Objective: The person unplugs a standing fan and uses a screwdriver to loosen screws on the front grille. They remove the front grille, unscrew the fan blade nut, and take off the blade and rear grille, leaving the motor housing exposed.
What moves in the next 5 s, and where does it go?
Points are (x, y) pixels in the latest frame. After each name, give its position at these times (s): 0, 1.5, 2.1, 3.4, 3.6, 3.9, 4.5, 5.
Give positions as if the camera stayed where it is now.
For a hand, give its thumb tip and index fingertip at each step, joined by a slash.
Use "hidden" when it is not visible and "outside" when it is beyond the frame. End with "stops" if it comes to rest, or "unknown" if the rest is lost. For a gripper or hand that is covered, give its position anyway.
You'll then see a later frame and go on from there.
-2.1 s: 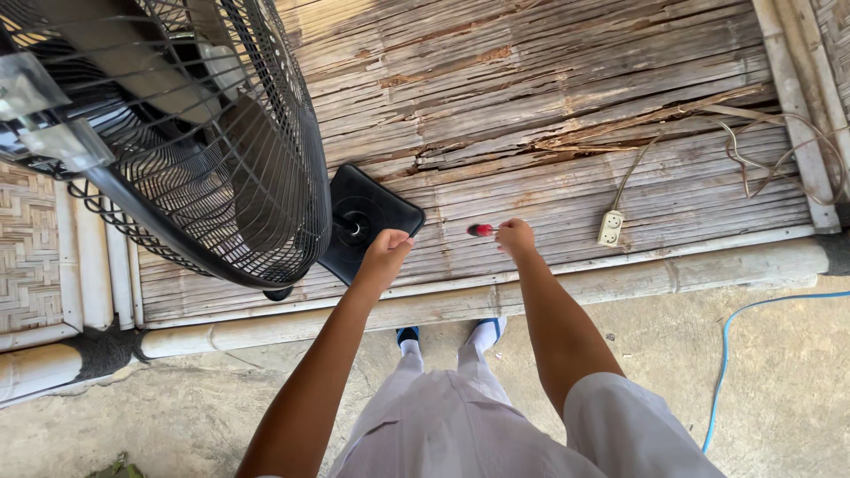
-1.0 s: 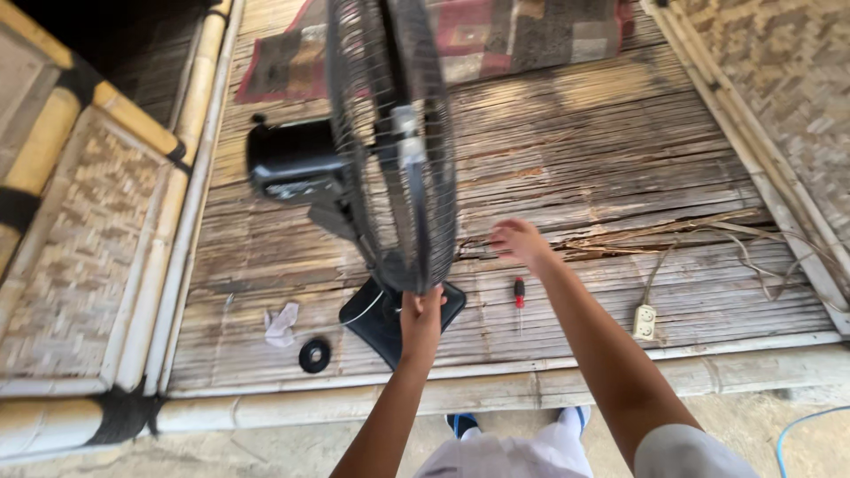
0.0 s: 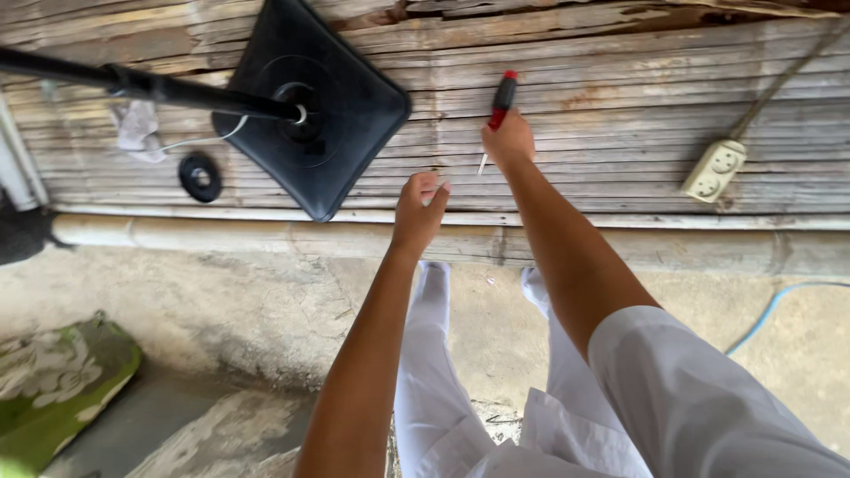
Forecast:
black standing fan: (226, 100) (226, 100) outside outside outside outside outside outside
right hand: (487, 125)/(506, 118) outside unknown

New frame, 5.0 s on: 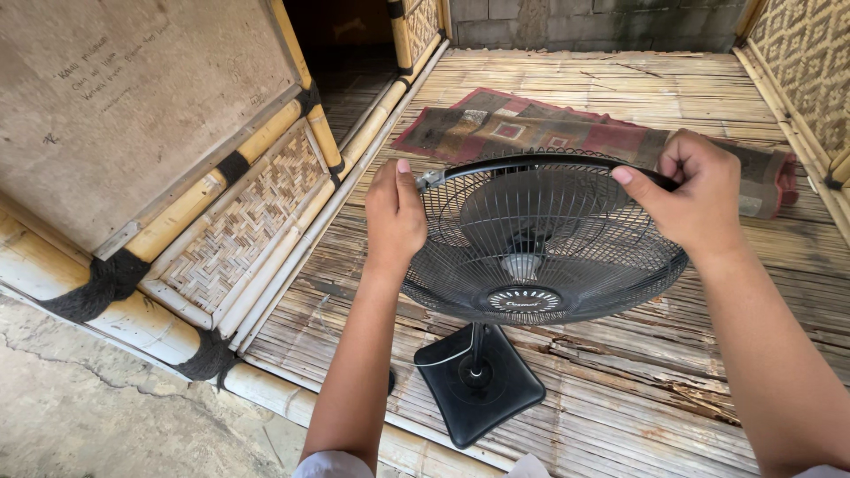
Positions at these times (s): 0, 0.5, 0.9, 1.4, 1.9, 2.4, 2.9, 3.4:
red and black screwdriver: hidden hidden hidden hidden outside outside (615, 356) (577, 349)
black standing fan: (507, 259) (517, 259) (527, 254) (529, 258) (569, 254) (568, 243) (550, 243) (550, 243)
round wire front grille: (538, 248) (544, 247) (555, 243) (558, 249) (591, 255) (661, 243) stops
thin black grille retaining ring: (542, 228) (552, 225) (562, 223) (564, 227) (575, 222) (648, 232) (633, 242) (633, 242)
grey three-blade fan propeller: (525, 244) (532, 240) (541, 237) (543, 243) (575, 239) (617, 233) (607, 246) (607, 246)
whitish fan blade nut: (522, 266) (527, 264) (535, 259) (538, 263) (599, 260) hidden hidden hidden
left hand: (401, 162)/(409, 182) (534, 162)/(475, 156) (552, 164)/(485, 156) (533, 148)/(496, 146) (467, 281)/(460, 216) (612, 347)/(554, 279) (589, 405)/(571, 352) (546, 399)/(542, 365)
right hand: (620, 172)/(678, 188) (618, 168)/(665, 174) (605, 170)/(668, 169) (640, 170)/(685, 169) outside outside (682, 306)/(656, 312) (571, 358)/(563, 317)

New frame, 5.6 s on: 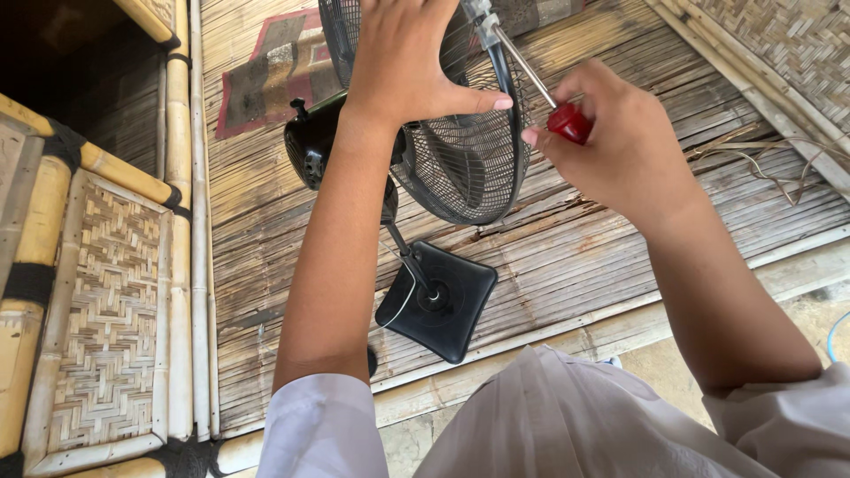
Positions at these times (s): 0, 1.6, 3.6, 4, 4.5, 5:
red and black screwdriver: (564, 119) (561, 146) (578, 330) (636, 317) (610, 341) (641, 316)
black standing fan: hidden (411, 162) (437, 196) (445, 197) (455, 209) (409, 169)
round wire front grille: hidden (495, 152) (497, 165) (500, 169) (504, 175) (497, 157)
thin black grille retaining ring: hidden (504, 83) (479, 154) (479, 152) (483, 164) (473, 157)
right hand: (532, 132)/(557, 108) (522, 76)/(515, 98) (586, 367)/(578, 358) (655, 337)/(652, 327) (605, 351)/(599, 344) (663, 345)/(665, 337)

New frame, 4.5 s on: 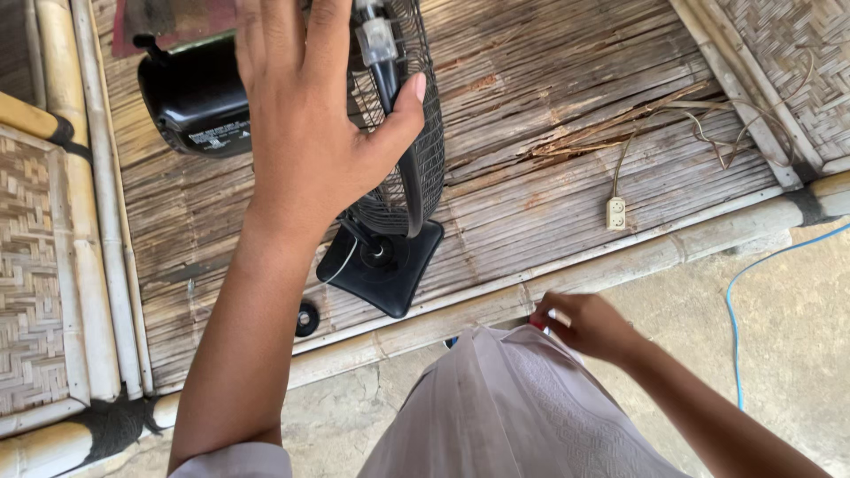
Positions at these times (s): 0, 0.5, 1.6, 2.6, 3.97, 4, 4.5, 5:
red and black screwdriver: (538, 321) (558, 323) (601, 344) stops
black standing fan: (372, 186) (312, 139) (305, 98) (276, 130) (288, 106) (289, 105) (305, 104) (319, 113)
round wire front grille: (428, 146) (419, 124) (400, 13) (331, 85) (337, 64) (338, 63) (355, 71) (402, 80)
thin black grille retaining ring: (402, 133) (390, 123) (373, 10) (270, 60) (353, 95) (353, 91) (362, 110) (463, 219)
grey three-blade fan propeller: hidden (353, 84) (347, 47) (302, 84) (299, 66) (301, 65) (313, 75) (331, 72)
whitish fan blade nut: hidden hidden hidden (330, 96) (323, 87) (324, 86) (329, 95) (367, 79)
left hand: (396, 87)/outside (516, 319)/(508, 310) (435, 145)/(385, 144) (195, 194)/(176, 232) (234, 156)/(146, 218) (234, 155)/(145, 218) (198, 187)/(149, 237) (288, 275)/(285, 295)
right hand: (536, 323)/(531, 316) (584, 335)/(586, 327) outside outside outside outside outside outside

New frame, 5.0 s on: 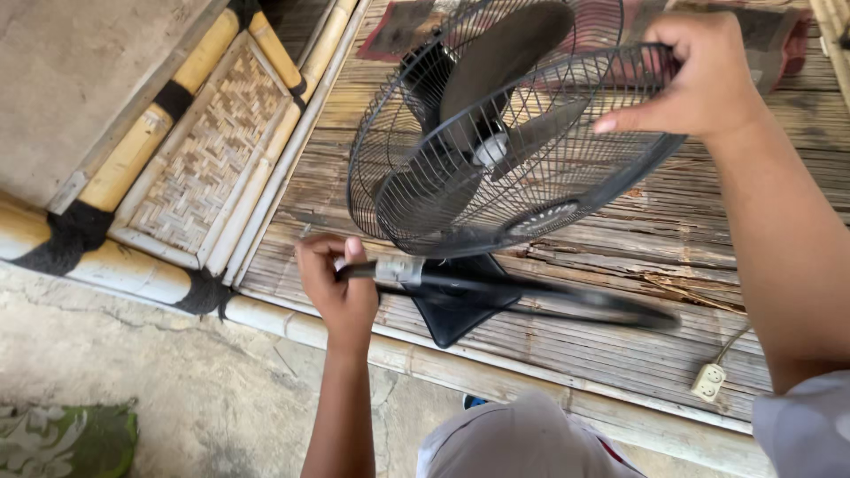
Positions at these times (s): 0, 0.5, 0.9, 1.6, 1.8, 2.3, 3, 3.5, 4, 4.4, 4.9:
black standing fan: (445, 139) (445, 139) (445, 139) (445, 139) (445, 139) (445, 139) (445, 139) (445, 139) (438, 160) (440, 144) (411, 156)
round wire front grille: (531, 166) (672, 249) (720, 323) (676, 320) (683, 325) (664, 287) stops
thin black grille retaining ring: (511, 292) (548, 359) (553, 333) (521, 310) (543, 313) (560, 312) (570, 327) stops
whitish fan blade nut: (490, 150) (490, 150) (490, 150) (490, 150) (490, 150) (490, 150) (490, 150) (490, 150) (455, 166) (464, 164) (467, 161)
left hand: (356, 240)/(348, 252) (506, 332)/(495, 348) (522, 304)/(517, 323) (493, 310)/(486, 322) (508, 331)/(507, 344) (529, 357)/(524, 357) (523, 339)/(521, 350) (399, 275)/(368, 265) (340, 185)/(344, 184) (351, 196)/(352, 194) (344, 202)/(338, 200)
right hand: (602, 118)/(674, 81) (720, 237)/(753, 202) (740, 347)/(724, 334) (689, 378)/(687, 379) (704, 393)/(702, 396) (643, 336)/(641, 334) (624, 377)/(617, 374) (557, 287)/(554, 285) (451, 177)/(458, 190) (453, 165)/(476, 188) (451, 174)/(478, 174)

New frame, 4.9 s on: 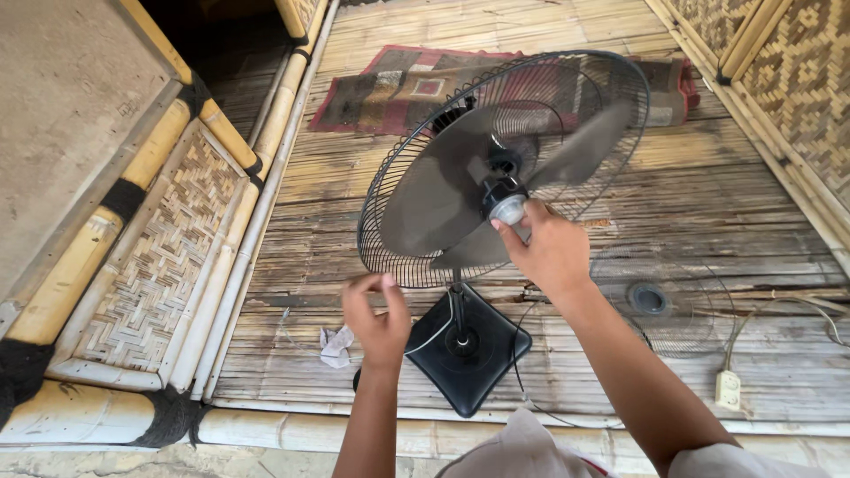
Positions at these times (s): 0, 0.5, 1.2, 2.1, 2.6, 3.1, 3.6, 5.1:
left hand: (389, 275)/(383, 274) (437, 253)/(428, 242) (444, 260)/(445, 236) (448, 264)/(453, 249) stops
right hand: (497, 225)/(524, 221) (500, 227)/(530, 216) (494, 231)/(521, 231) (518, 210)/(515, 251) (514, 216)/(522, 232) (528, 211)/(506, 244) (507, 220)/(527, 236) (498, 235)/(527, 230)

